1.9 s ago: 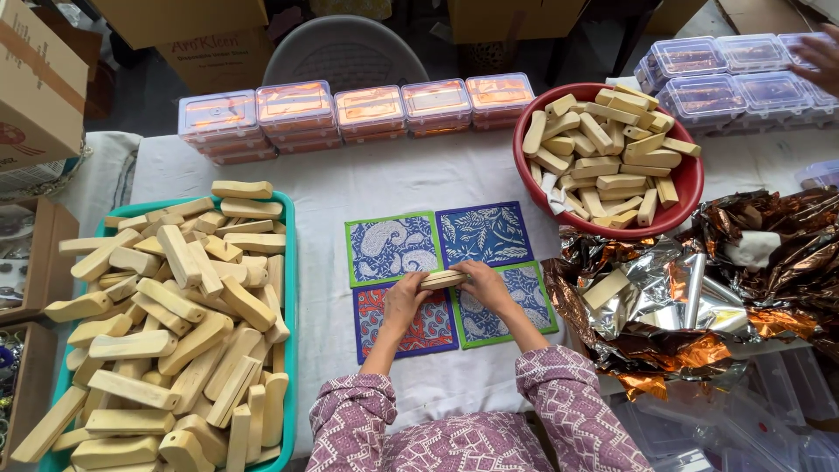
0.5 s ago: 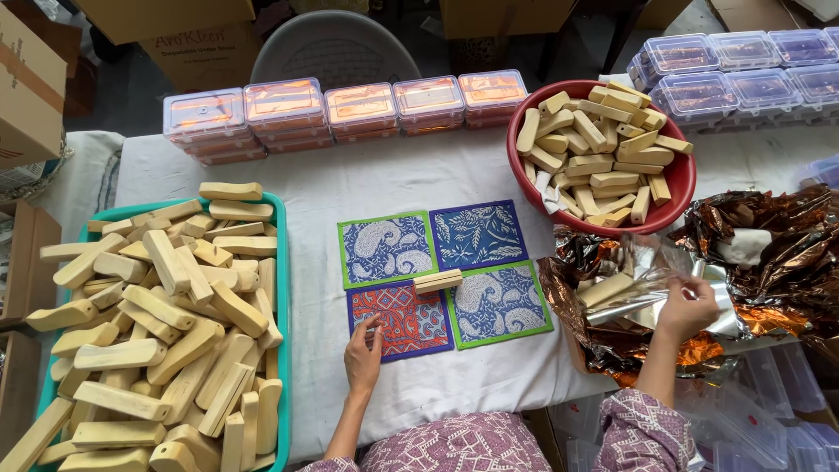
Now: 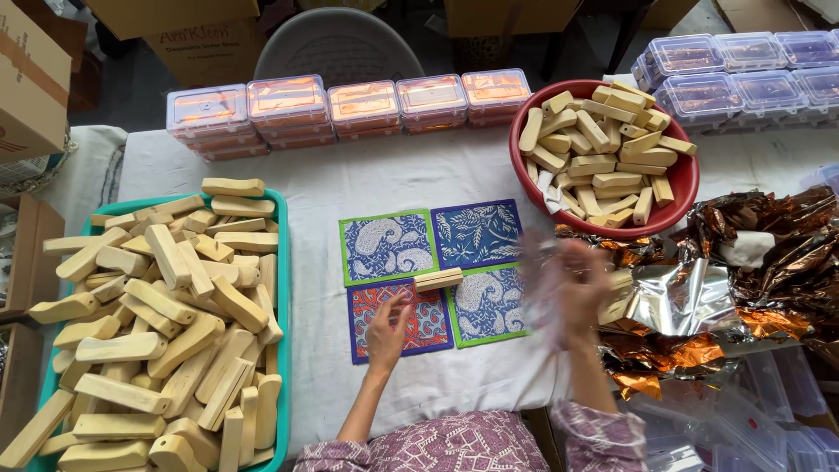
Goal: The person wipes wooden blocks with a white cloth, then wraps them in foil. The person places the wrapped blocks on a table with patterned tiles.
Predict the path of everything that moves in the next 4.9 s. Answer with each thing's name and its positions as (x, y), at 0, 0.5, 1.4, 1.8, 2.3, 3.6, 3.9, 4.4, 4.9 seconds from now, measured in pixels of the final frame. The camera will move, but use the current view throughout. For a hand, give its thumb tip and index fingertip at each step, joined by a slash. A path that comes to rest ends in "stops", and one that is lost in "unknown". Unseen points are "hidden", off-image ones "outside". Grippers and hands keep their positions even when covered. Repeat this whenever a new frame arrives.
small stack of pale wooden blocks: (438, 279) hidden hidden hidden hidden (457, 275) (455, 274) (494, 273) (443, 298)
silver and copper foil sheet: (548, 302) (455, 288) (435, 278) (414, 269) (412, 257) (410, 267) (410, 267) (428, 266) (428, 262)
left hand: (409, 308)/(405, 293) (417, 295)/(429, 285) (401, 283)/(397, 271) (386, 285)/(377, 271) (414, 304)/(404, 285) (400, 305)/(391, 279) (398, 305)/(392, 281) (415, 307)/(414, 285) (437, 307)/(435, 285)
right hand: (557, 253)/(565, 246) (482, 253)/(488, 240) (467, 264)/(474, 237) (475, 269)/(476, 244) (451, 293)/(451, 265) (459, 302)/(457, 271) (463, 297)/(459, 276) (494, 287)/(506, 276) (447, 311)/(447, 290)

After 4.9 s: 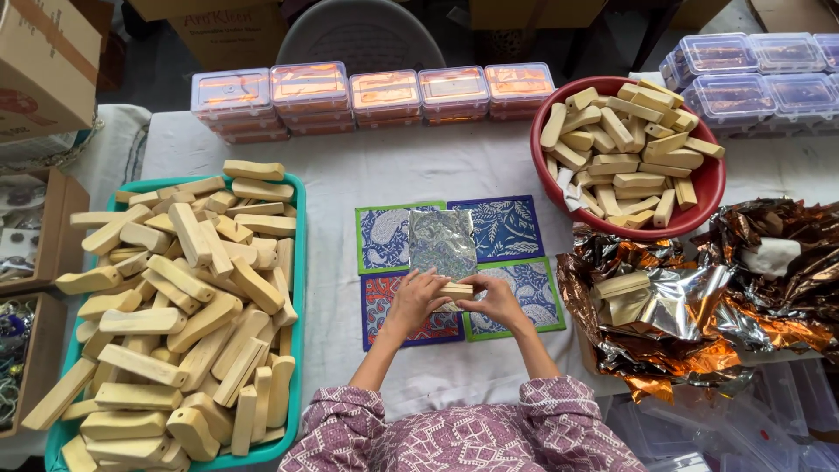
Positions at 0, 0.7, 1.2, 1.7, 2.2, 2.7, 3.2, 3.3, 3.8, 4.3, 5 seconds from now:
left hand: (449, 299)/(448, 277) (454, 299)/(447, 282) (453, 301)/(445, 282) (447, 294)/(442, 273) (430, 302)/(429, 281) (428, 294)/(428, 276) (430, 293)/(426, 276) (430, 293)/(426, 276) (436, 319)/(432, 308) (436, 303)/(430, 297) (433, 298)/(438, 279)
right hand: (457, 304)/(459, 283) (464, 280)/(461, 272) (458, 283)/(457, 275) (467, 272)/(470, 260) (454, 296)/(461, 281) (453, 293)/(465, 271) (455, 302)/(454, 277) (455, 304)/(454, 277) (454, 302)/(454, 278) (449, 311)/(454, 278) (456, 298)/(453, 274)

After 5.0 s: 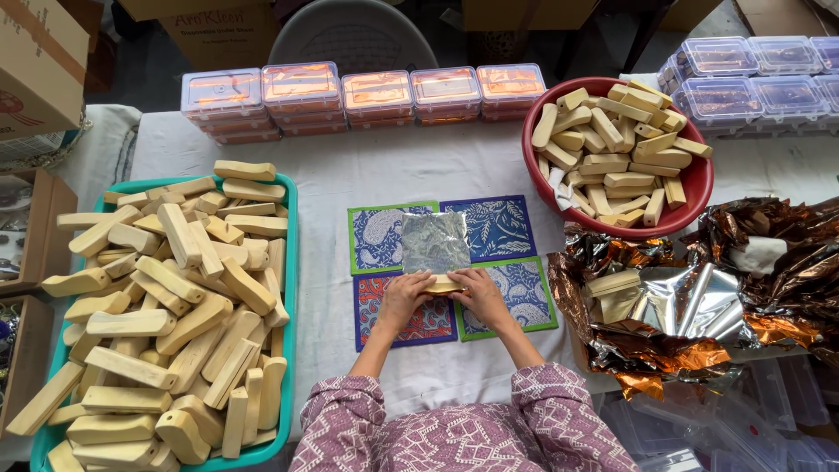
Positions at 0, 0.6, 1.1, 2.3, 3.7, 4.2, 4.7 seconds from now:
left hand: (429, 296)/(434, 277) (440, 291)/(439, 280) (439, 306)/(445, 286) (433, 287)/(439, 262) (426, 291)/(428, 263) (426, 286)/(420, 265) (425, 276)/(422, 250)
right hand: (452, 295)/(448, 271) (451, 297)/(449, 279) (451, 295)/(449, 279) (446, 281)/(442, 262) (444, 291)/(440, 262) (440, 283)/(446, 262) (441, 275)/(444, 258)

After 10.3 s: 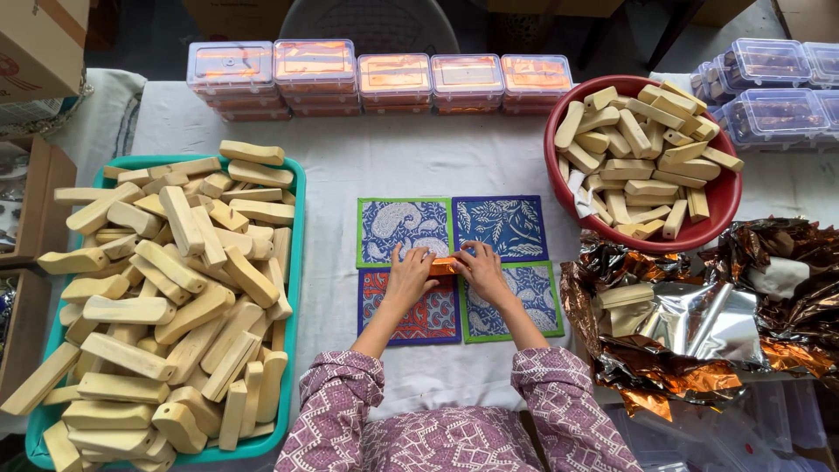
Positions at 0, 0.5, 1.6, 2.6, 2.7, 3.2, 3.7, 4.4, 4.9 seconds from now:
silver and copper foil sheet: (443, 265) (446, 245) (450, 296) (451, 308) (452, 308) (458, 304) (447, 307) (446, 307) (438, 288)
left hand: (436, 281)/(433, 252) (444, 267)/(429, 249) (451, 301)/(450, 293) (448, 321)/(441, 294) (448, 321)/(441, 295) (447, 320)/(439, 295) (446, 319)/(438, 295) (443, 326)/(434, 285) (441, 309)/(421, 274)
right hand: (454, 265)/(452, 255) (471, 248)/(485, 235) (451, 291)/(450, 286) (455, 287)/(451, 273) (468, 277)/(469, 259) (487, 271)/(502, 252) (455, 323)/(451, 291) (457, 320)/(453, 290) (454, 302)/(452, 272)

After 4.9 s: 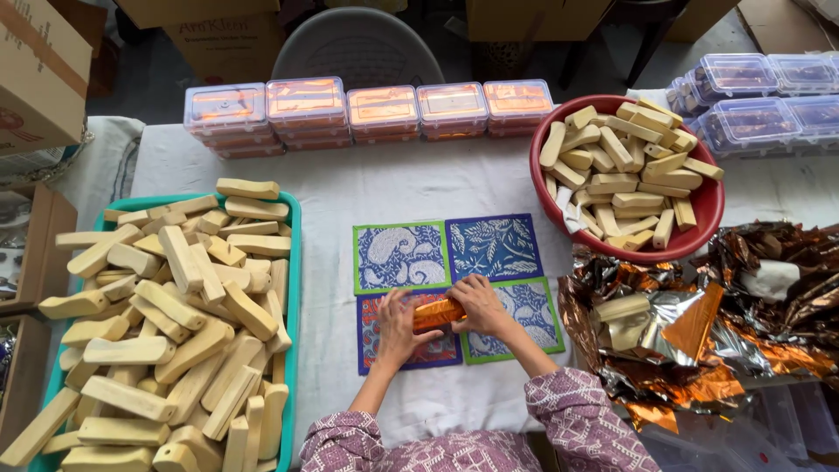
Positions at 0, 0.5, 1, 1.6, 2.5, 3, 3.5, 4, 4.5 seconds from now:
silver and copper foil sheet: (437, 312) (446, 175) (420, 169) (429, 166) (429, 166) (429, 166) (434, 182) stops
left hand: (441, 333)/(420, 299) (427, 317)/(403, 294) (424, 328)/(407, 309) (419, 320)/(404, 302) (419, 320)/(411, 308) (439, 239)/(431, 204) (420, 177)/(421, 158) (427, 190)/(420, 176) (436, 201)/(426, 192)
right hand: (454, 325)/(450, 295) (461, 194)/(462, 170) (438, 185)/(434, 162) (429, 201)/(448, 169) (512, 268)/(520, 249) (460, 281)/(466, 260) (461, 285)/(471, 264) (459, 283)/(467, 261) (464, 272)/(470, 257)

